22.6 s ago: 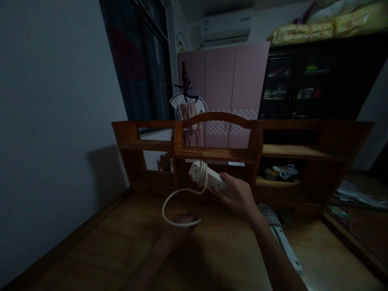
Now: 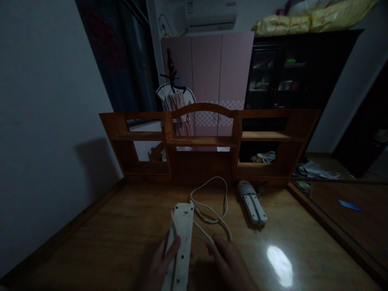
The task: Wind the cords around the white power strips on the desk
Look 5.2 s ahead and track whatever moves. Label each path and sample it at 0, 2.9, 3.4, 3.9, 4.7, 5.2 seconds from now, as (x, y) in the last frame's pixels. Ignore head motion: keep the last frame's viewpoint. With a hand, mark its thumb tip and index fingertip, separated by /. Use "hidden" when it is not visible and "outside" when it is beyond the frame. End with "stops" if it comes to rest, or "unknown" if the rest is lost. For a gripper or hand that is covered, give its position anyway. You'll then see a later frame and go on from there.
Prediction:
white power strip with cord: (179, 247) (202, 274) (219, 284) (183, 262) (193, 271) outside
right hand: (209, 243)/(208, 252) (243, 231)/(239, 231) (243, 228)/(236, 230) (217, 249)/(212, 248) (217, 274)/(218, 279) (214, 290)/(208, 273)

